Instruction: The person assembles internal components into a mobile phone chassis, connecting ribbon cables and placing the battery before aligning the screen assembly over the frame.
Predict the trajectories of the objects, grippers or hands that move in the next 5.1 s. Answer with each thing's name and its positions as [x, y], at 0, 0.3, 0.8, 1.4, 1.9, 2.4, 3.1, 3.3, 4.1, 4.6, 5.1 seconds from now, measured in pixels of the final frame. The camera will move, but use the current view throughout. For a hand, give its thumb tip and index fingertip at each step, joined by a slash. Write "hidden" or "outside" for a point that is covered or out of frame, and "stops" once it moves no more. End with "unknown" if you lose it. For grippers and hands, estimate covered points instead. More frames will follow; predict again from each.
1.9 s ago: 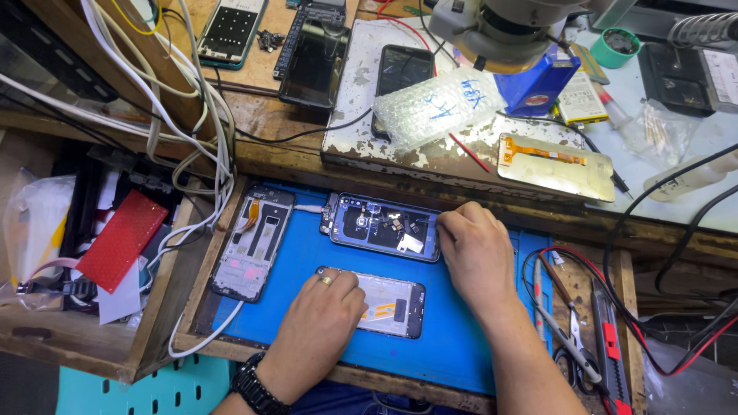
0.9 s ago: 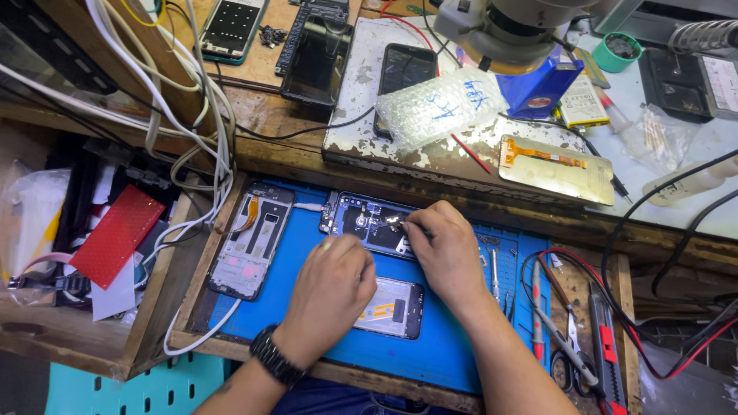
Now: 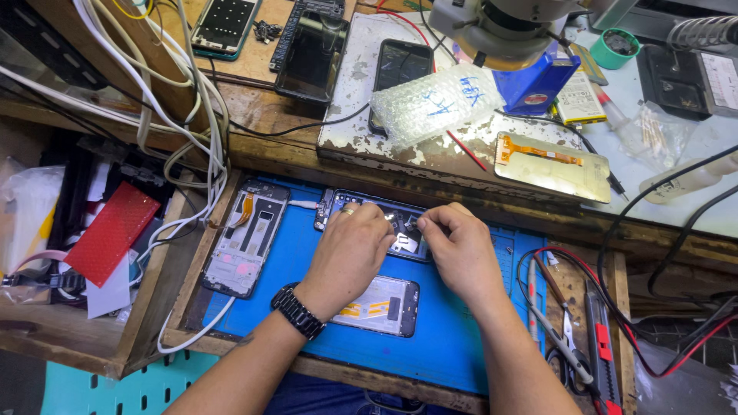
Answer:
phone screen assembly with black glass front and metal back: [363, 301] [363, 301] [360, 297] [368, 292] [375, 296] [378, 304] [408, 311] [408, 314] [417, 318] [412, 327] [402, 298]
left hand: [395, 239]/[388, 239] [386, 237]/[383, 233] [320, 322]/[334, 262] [323, 310]/[327, 292] [330, 327]/[333, 271] [347, 344]/[344, 262] [394, 358]/[389, 265] [400, 350]/[394, 269] [384, 310]/[389, 274] [396, 292]/[396, 278] [395, 337]/[393, 280]
right hand: [422, 220]/[424, 222] [416, 234]/[424, 232] [393, 311]/[391, 275] [414, 313]/[410, 299] [404, 338]/[403, 313] [404, 340]/[408, 287] [399, 364]/[405, 284] [403, 368]/[401, 307] [449, 352]/[407, 298] [447, 363]/[388, 309] [391, 342]/[416, 271]

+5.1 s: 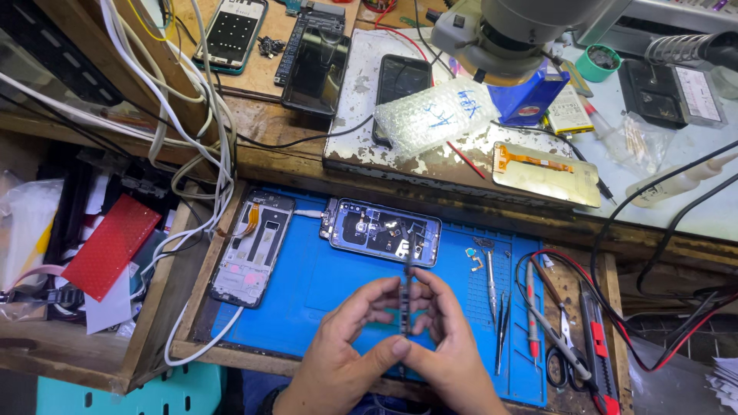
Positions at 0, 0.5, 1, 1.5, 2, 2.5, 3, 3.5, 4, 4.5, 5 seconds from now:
phone screen assembly with black glass front and metal back: [406, 302] [395, 305] [393, 308] [398, 301] [412, 303] [396, 292] [384, 333] [380, 349] [393, 331] [388, 343] [395, 310]
left hand: [402, 339]/[397, 284] [363, 295]/[369, 258] [366, 302]/[370, 261] [369, 308]/[371, 267] [374, 317]/[384, 284] [393, 300]/[382, 260] [369, 279]/[362, 266] [397, 300]/[370, 289] [390, 338]/[362, 254] [363, 261]/[357, 262] [404, 350]/[363, 274]
right hand: [396, 345]/[415, 276] [422, 323]/[425, 284] [421, 319]/[423, 285] [423, 315]/[424, 288] [449, 303]/[451, 279] [401, 312]/[422, 260] [400, 322]/[392, 287] [392, 338]/[382, 300] [411, 315]/[401, 283] [407, 332]/[399, 299] [407, 306]/[408, 272]

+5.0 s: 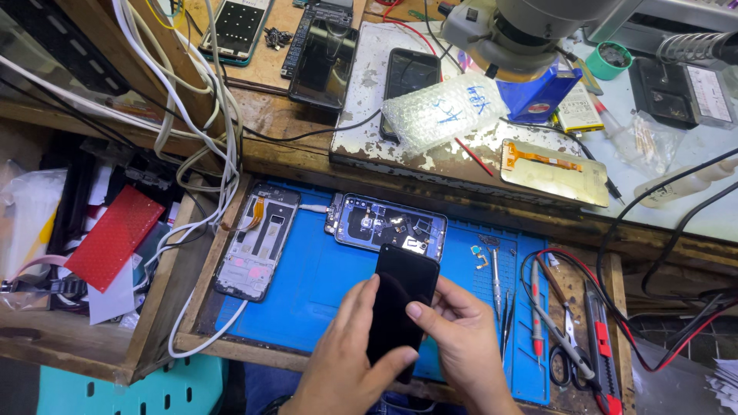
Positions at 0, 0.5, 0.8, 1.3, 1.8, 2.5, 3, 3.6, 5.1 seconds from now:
phone screen assembly with black glass front and metal back: [400, 311] [388, 312] [394, 310] [397, 306] [401, 311] [401, 321] [398, 322] [397, 323] [398, 330]
left hand: [410, 352]/[369, 275] [367, 318]/[398, 289] [361, 304]/[396, 294] [364, 306]/[395, 299] [386, 330]/[400, 296] [388, 317]/[409, 313] [369, 302]/[388, 309] [365, 304]/[384, 312] [383, 316]/[399, 319]
right hand: [412, 308]/[413, 273] [459, 294]/[449, 274] [440, 294]/[444, 262] [433, 295]/[439, 261] [431, 289]/[433, 261] [429, 292]/[425, 269] [431, 296]/[427, 271] [430, 298]/[425, 272] [420, 295]/[413, 276]

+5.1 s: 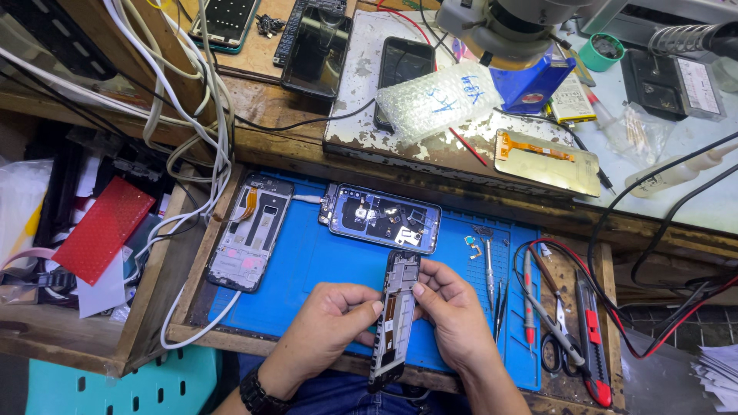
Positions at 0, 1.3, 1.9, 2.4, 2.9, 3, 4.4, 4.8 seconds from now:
phone screen assembly with black glass front and metal back: [394, 318] [385, 298] [382, 295] [382, 294] [383, 297] [383, 294] [396, 291] [404, 307]
left hand: [380, 304]/[396, 307] [410, 340]/[353, 251] [400, 327]/[349, 252] [400, 326]/[354, 251] [406, 331]/[358, 249] [402, 329]/[369, 250] [389, 333]/[394, 256] [382, 338]/[405, 264]
right hand: [417, 283]/[410, 265] [418, 284]/[413, 266] [416, 286]/[415, 283] [413, 284]/[418, 274] [424, 282]/[419, 266] [431, 278]/[423, 263] [438, 293]/[435, 276] [479, 308]/[482, 290]

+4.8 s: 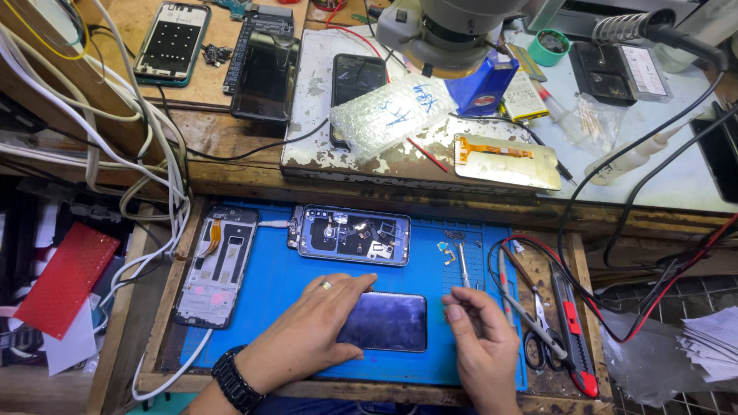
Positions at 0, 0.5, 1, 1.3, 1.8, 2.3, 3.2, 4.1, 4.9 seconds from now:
left hand: [357, 355]/[372, 277] [339, 356]/[337, 272] [340, 325]/[338, 286] [343, 297]/[335, 294] [346, 321]/[342, 292] [349, 300]/[343, 293] [350, 357]/[348, 284] [346, 344]/[342, 288] [324, 256]/[321, 244]
right hand: [452, 310]/[455, 292] [451, 306]/[451, 290] [447, 307]/[447, 289] [445, 309]/[446, 291] [437, 316]/[437, 298] [437, 316]/[436, 298] [444, 313]/[433, 292] [410, 337]/[417, 299] [413, 308]/[417, 279]

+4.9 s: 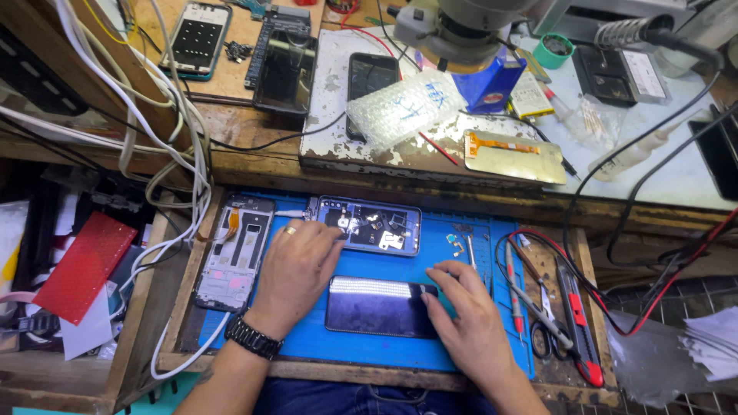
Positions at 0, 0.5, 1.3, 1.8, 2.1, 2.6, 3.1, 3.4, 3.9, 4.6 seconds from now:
left hand: [342, 247]/[340, 235] [352, 232]/[348, 224] [331, 188]/[327, 175] [348, 203]/[346, 187] [354, 213]/[351, 200] [344, 210]/[343, 201] [345, 208]/[342, 201] [338, 205]/[336, 197] [334, 207]/[333, 200] [324, 211]/[314, 195]
right hand: [427, 300]/[431, 272] [421, 228]/[421, 217] [428, 217]/[429, 205] [430, 226]/[427, 215] [431, 235]/[428, 226] [424, 245]/[423, 237] [418, 275]/[418, 266] [399, 342]/[391, 280] [397, 346]/[391, 287] [422, 260]/[423, 244]

